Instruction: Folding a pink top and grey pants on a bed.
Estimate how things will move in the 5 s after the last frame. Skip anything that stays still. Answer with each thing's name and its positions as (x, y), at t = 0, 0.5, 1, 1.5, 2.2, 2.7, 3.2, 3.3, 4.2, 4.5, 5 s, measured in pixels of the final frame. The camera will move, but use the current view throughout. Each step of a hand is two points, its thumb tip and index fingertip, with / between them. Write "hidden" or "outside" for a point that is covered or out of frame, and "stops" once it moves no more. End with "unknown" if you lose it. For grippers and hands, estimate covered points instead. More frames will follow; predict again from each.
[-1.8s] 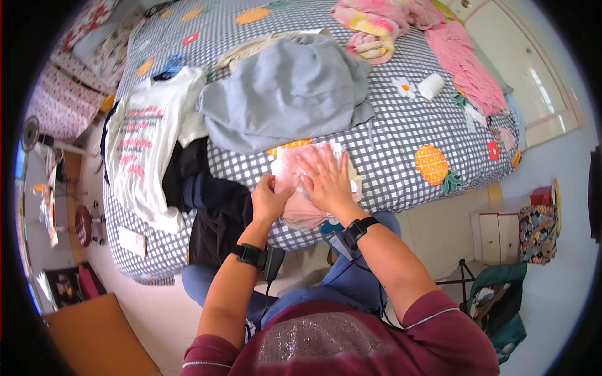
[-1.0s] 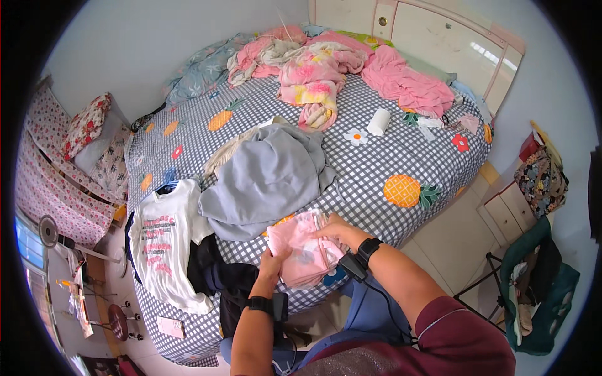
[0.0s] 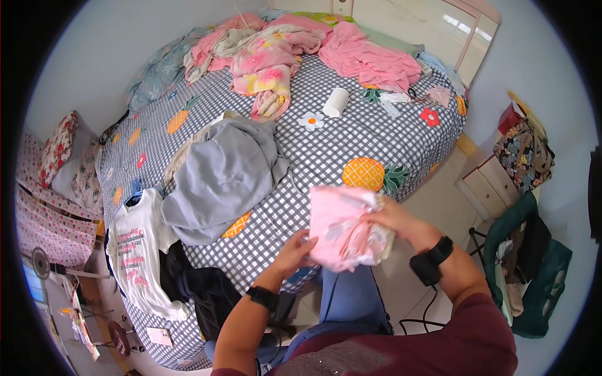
pink top: (348, 227) (375, 110) (371, 125) stops
grey pants: (224, 177) (224, 177) (224, 177) (224, 177) (224, 179) (238, 237) (239, 275) (239, 282) (214, 206) (237, 218) (238, 219)
black garment: (202, 290) (202, 290) (202, 290) (214, 290) (135, 253) (136, 246) stops
left hand: (317, 240)/(316, 234) (285, 220)/(283, 206) (246, 279)/(245, 271) (220, 307)/(202, 300) (94, 266)/(95, 260) (249, 297)/(251, 289) (233, 339)/(228, 323) (225, 347)/(218, 329) (118, 228)/(102, 206) (237, 285)/(210, 274) (217, 286)/(216, 282)
right hand: (361, 220)/(354, 201) (398, 126)/(396, 112) (411, 140)/(419, 134) (369, 173)/(369, 160) (252, 220)/(250, 212) (265, 333)/(257, 321) (298, 296)/(274, 277) (297, 289)/(271, 271) (258, 242)/(253, 232) (308, 233)/(308, 229) (315, 259)/(320, 243)

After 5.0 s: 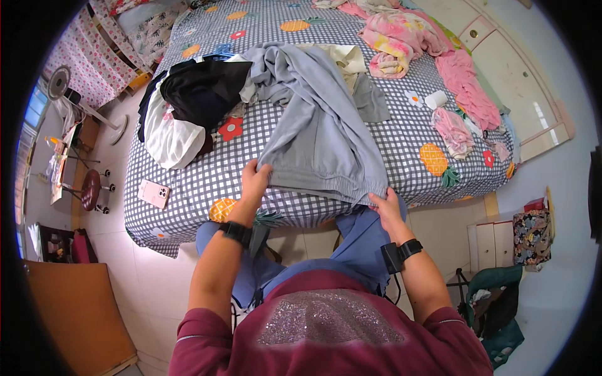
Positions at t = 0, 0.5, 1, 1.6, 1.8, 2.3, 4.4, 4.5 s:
grey pants: (318, 127) (308, 133) (301, 126) (308, 138) (311, 150) (300, 170) (277, 160) (276, 159)
left hand: (269, 167)/(266, 165) (310, 214)/(310, 183) (341, 206)/(332, 176) (331, 195)/(330, 176) (302, 207)/(296, 172) (278, 266)/(278, 244) (307, 195)/(305, 170) (309, 195)/(305, 167)
right hand: (371, 194)/(378, 185) (360, 194)/(363, 182) (351, 204)/(357, 173) (356, 208)/(360, 180) (385, 204)/(386, 177) (385, 236)/(370, 229) (339, 267)/(329, 254) (337, 268)/(327, 255)

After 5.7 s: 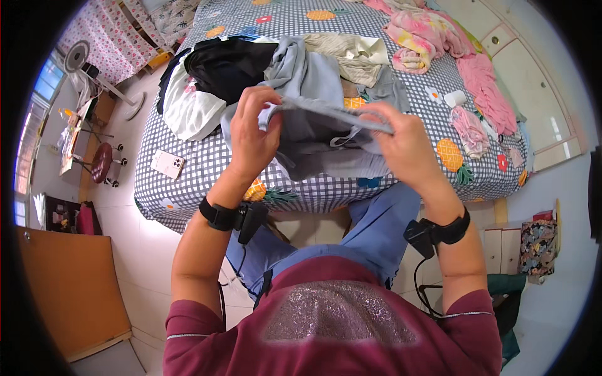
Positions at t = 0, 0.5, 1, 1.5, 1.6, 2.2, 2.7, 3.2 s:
grey pants: (310, 118) (286, 115) (276, 163) (295, 163) (300, 158) (302, 35) outside outside
left hand: (277, 116)/(277, 102) (334, 157)/(334, 146) (288, 171)/(292, 157) (288, 258)/(297, 245) (285, 256)/(294, 243) (120, 32)/(132, 12) unknown
right hand: (372, 128)/(367, 113) (322, 179)/(309, 156) (287, 296)/(276, 270) (403, 250)/(371, 225) (418, 236)/(390, 209) (523, 17)/outside unknown

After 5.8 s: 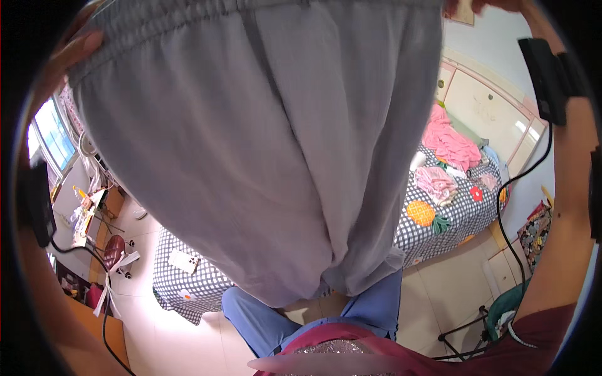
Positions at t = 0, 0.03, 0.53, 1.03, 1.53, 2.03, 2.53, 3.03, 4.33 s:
grey pants: (282, 150) (280, 152) (281, 132) (244, 86) (314, 229) (321, 231) (323, 226) (319, 215) (306, 200)
left hand: (94, 46)/(111, 22) (94, 46)/(111, 22) (151, 6)/(147, 2) (116, 67)/(118, 49) (304, 322)/(312, 309) (316, 327)/(331, 315) (308, 298)/(322, 287) (291, 256)/(293, 247) (335, 248)/(340, 233)
right hand: outside outside outside (440, 21)/(427, 10) (417, 269)/(406, 262) (413, 258)/(416, 254) (405, 234)/(408, 226) (385, 207)/(389, 204) (347, 234)/(345, 225)

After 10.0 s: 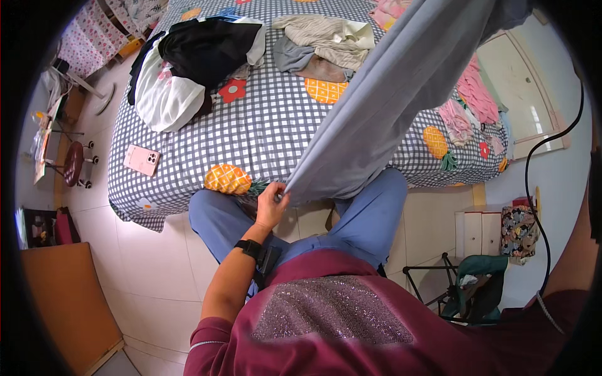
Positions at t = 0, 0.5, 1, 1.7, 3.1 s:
grey pants: (390, 103) (406, 103) (370, 49) (314, 124) (384, 80)
left hand: (289, 193)/(286, 188) (292, 201)/(291, 198) (292, 230)/(290, 226) (282, 229)/(282, 219) (431, 79)/(422, 82)

